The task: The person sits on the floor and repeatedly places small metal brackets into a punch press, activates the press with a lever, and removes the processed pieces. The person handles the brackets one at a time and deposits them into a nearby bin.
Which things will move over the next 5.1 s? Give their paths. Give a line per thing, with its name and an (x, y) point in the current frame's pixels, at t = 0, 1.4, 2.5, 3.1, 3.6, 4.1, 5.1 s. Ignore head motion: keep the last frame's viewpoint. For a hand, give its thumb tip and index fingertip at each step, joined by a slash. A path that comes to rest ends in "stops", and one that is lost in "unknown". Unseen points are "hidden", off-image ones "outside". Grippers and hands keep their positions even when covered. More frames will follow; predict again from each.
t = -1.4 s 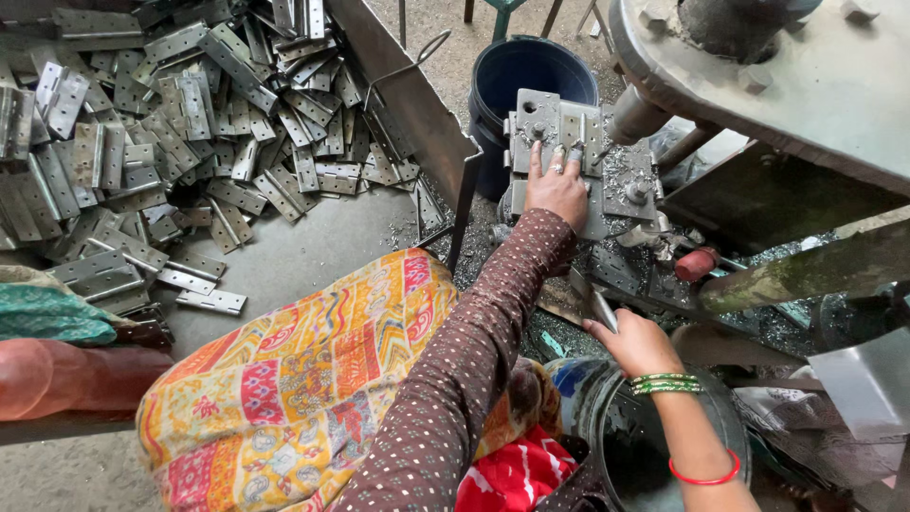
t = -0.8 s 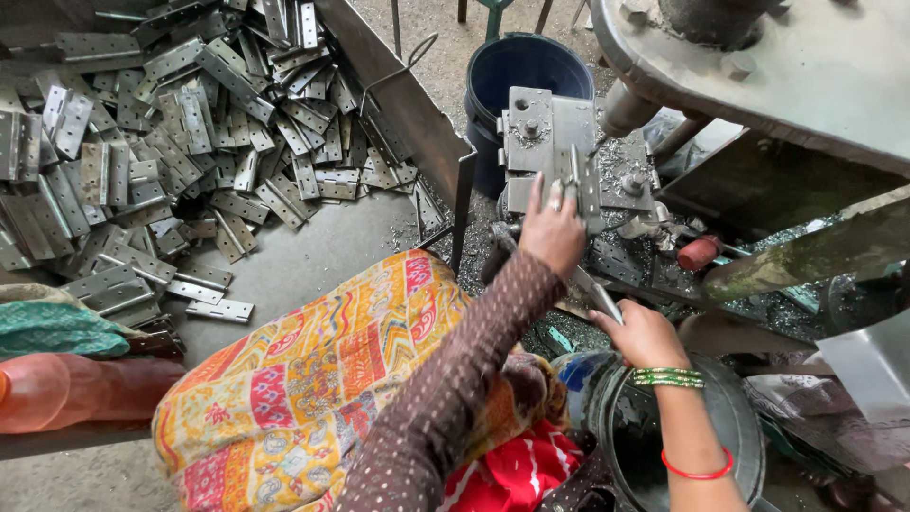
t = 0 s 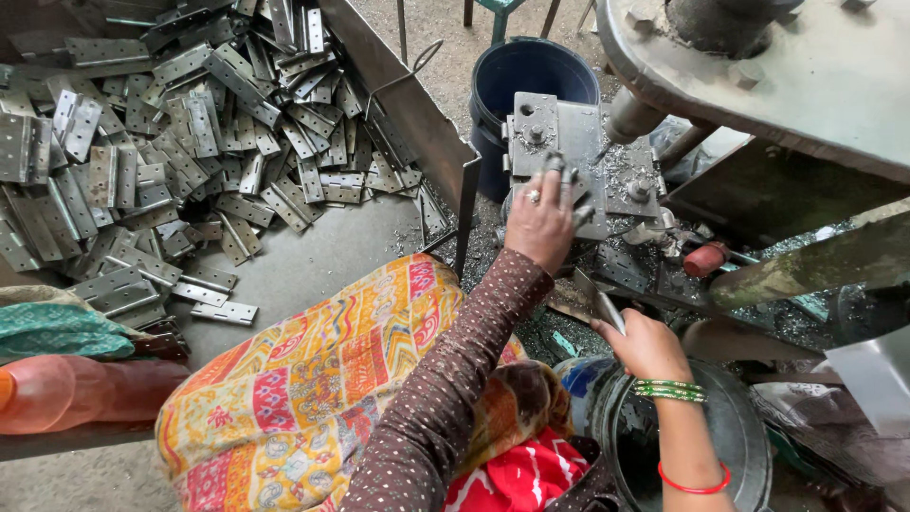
metal machine lever: (594, 294) (588, 302) (599, 308) (630, 266) (623, 266) (626, 279) (614, 285)
steel hinge: (563, 182) (581, 160) (579, 134) stops
steel hinge: (203, 289) (203, 289) (203, 289) (207, 283) (336, 280) (323, 262) (319, 284)
left hand: (571, 206)/(562, 173) (585, 213)/(576, 213) (572, 207)/(571, 184) (260, 272)/(210, 273) (337, 275)/(331, 270) (326, 253)/(323, 247) (322, 275)/(328, 261)
right hand: (594, 322)/(622, 341) (582, 347)/(603, 344) (599, 344)/(626, 360) (638, 319)/(664, 327) (642, 317)/(672, 333) (634, 323)/(661, 339) (621, 328)/(651, 345)

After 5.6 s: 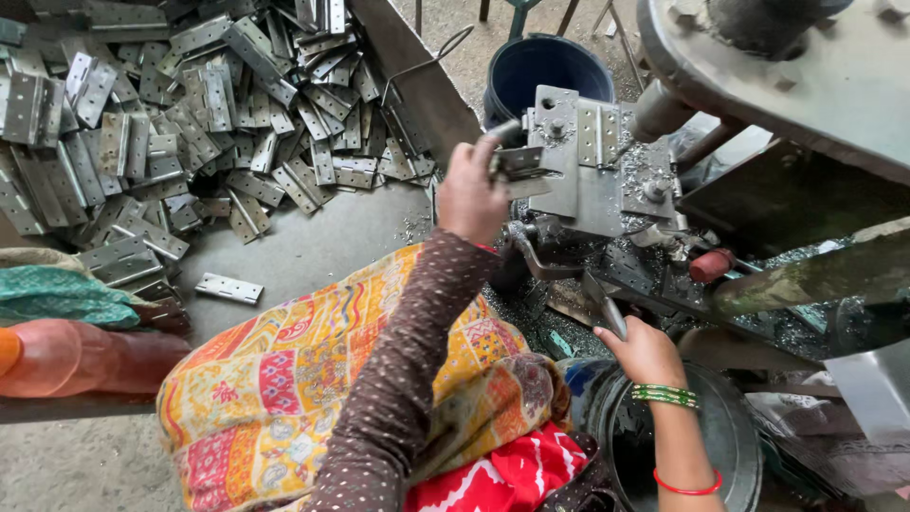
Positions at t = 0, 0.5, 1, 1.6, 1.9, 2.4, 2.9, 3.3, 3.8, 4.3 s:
steel hinge: (520, 169) (599, 203) (598, 177) (599, 159) (597, 140) (597, 134) (594, 167) (598, 215) (570, 160) (597, 185)
left hand: (496, 180)/(501, 135) (595, 249)/(586, 224) (590, 224)/(584, 222) (594, 214)/(588, 214) (593, 194)/(586, 201) (599, 187)/(587, 191) (604, 212)/(584, 217) (611, 237)/(615, 226) (570, 185)/(566, 153) (601, 224)/(587, 209)
right hand: (596, 329)/(625, 339) (600, 318)/(630, 334) (587, 347)/(608, 358) (582, 344)/(600, 345) (598, 335)/(620, 340) (600, 334)/(624, 342) (600, 324)/(626, 338) (594, 325)/(621, 336) (594, 325)/(620, 343) (598, 327)/(625, 344)

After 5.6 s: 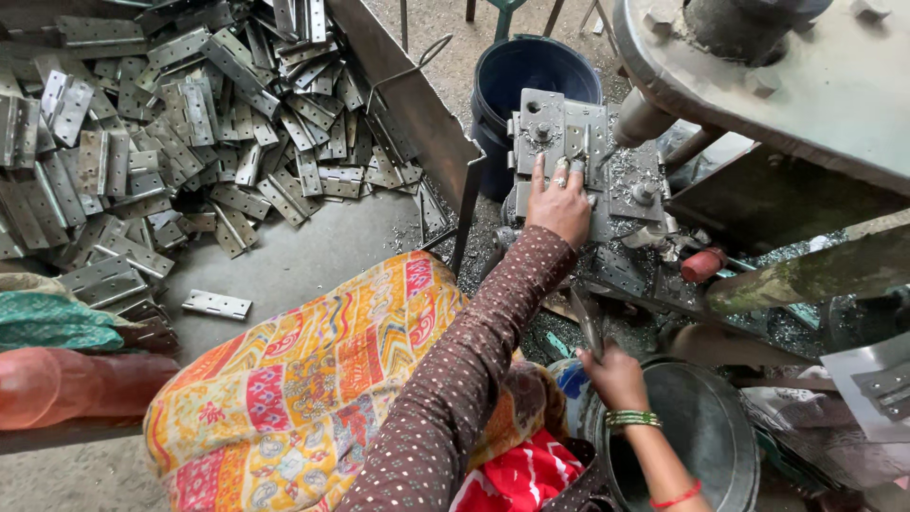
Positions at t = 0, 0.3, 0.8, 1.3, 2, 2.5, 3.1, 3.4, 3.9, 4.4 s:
metal machine lever: (583, 307) (592, 304) (600, 300) (617, 271) (597, 287) (592, 298) (584, 305) stops
steel hinge: (584, 154) (584, 146) (584, 134) (584, 134) (584, 134) (584, 134) (584, 134) (584, 134) (584, 134) hidden
steel hinge: (218, 304) (218, 304) (218, 304) (222, 287) (309, 252) (563, 193) (584, 183) (586, 181) (583, 163) (585, 148)
left hand: (584, 198)/(575, 196) (583, 202)/(576, 203) (532, 195)/(522, 171) (244, 279)/(227, 274) (316, 255)/(300, 227) (575, 224)/(544, 190) (587, 222)/(573, 208) (596, 217)/(577, 201) (581, 212)/(582, 213) (583, 208)/(579, 214)
right hand: (580, 344)/(601, 350) (592, 337)/(618, 337) (601, 339)/(625, 344) (625, 322)/(654, 336) (601, 331)/(627, 346) (589, 332)/(618, 341) (578, 342)/(599, 362) (586, 338)/(610, 342) (584, 341)/(605, 348) (578, 346)/(605, 357)

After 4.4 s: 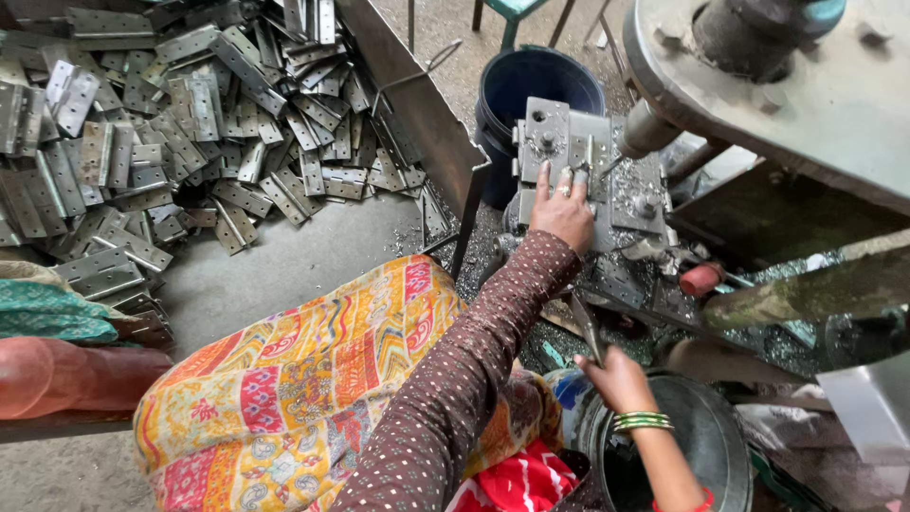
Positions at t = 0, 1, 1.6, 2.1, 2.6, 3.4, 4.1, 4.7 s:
steel hinge: (589, 159) (590, 252) (559, 192) (563, 209) (586, 208) (587, 175) (588, 161) (590, 151)
left hand: (585, 219)/(580, 224) (583, 275)/(582, 259) (594, 215)/(596, 199) (572, 250)/(564, 233) (601, 254)/(582, 230) (592, 218)/(585, 224) stops
right hand: (575, 357)/(602, 368) (591, 336)/(615, 351) (583, 340)/(613, 351) (585, 337)/(614, 353) (587, 342)/(615, 356) (595, 343)/(618, 354) (578, 356)/(598, 367) (580, 356)/(595, 365)

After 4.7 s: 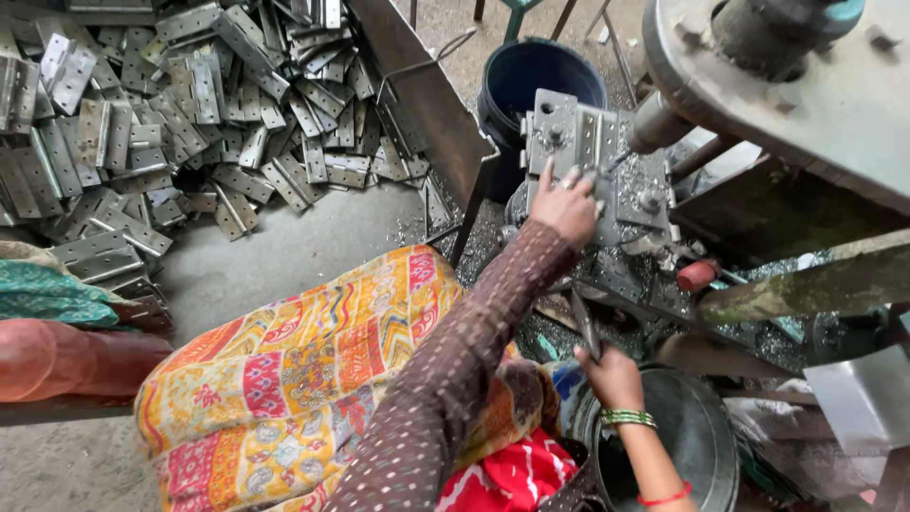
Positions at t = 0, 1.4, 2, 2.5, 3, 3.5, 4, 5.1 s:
metal machine lever: (582, 313) (599, 260) stops
bent wire rake tool: (425, 65) hidden (301, 164) (281, 4) (267, 35) (289, 211) hidden (286, 238)
left hand: (595, 210)/(583, 218) (429, 228)/(423, 195) (333, 245)/(317, 211) (278, 32)/outside (258, 56)/(266, 26) (282, 249)/(287, 220) (224, 30)/outside (288, 301)/(288, 267)

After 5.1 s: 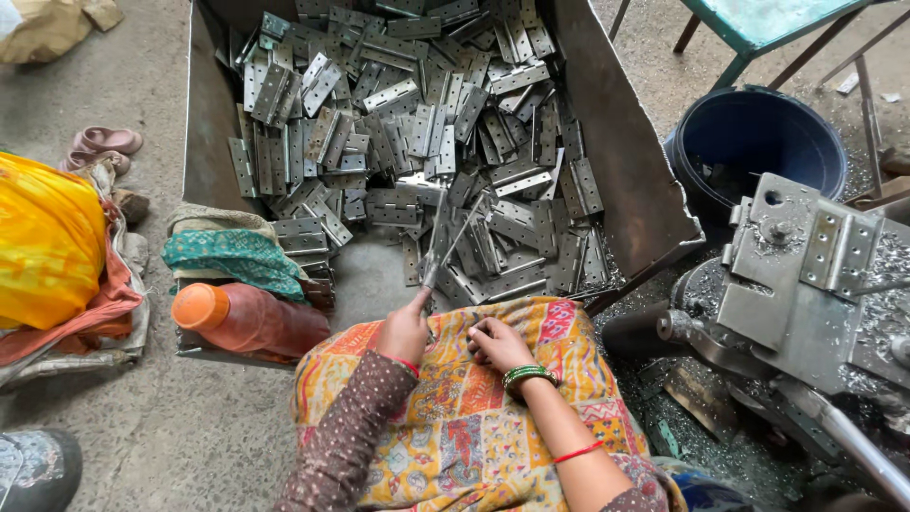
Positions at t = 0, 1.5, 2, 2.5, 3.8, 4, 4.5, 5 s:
bent wire rake tool: (438, 249) (408, 157) (398, 144) (467, 269) (453, 251) (478, 225) (603, 119) (610, 124)
left hand: (423, 307)/(432, 276) (417, 182)/(410, 134) (392, 174)/(398, 135) (446, 322)/(456, 288) (445, 281)/(453, 253) (476, 269)/(479, 232) (640, 95)/(646, 82) (467, 200)/(455, 175)
right hand: (468, 328)/(469, 334) (465, 331)/(467, 338) (464, 329)/(466, 337) (463, 324)/(465, 330) (460, 320)/(460, 324) (459, 320)/(458, 323) (454, 315)/(457, 305) (454, 318)/(455, 323)

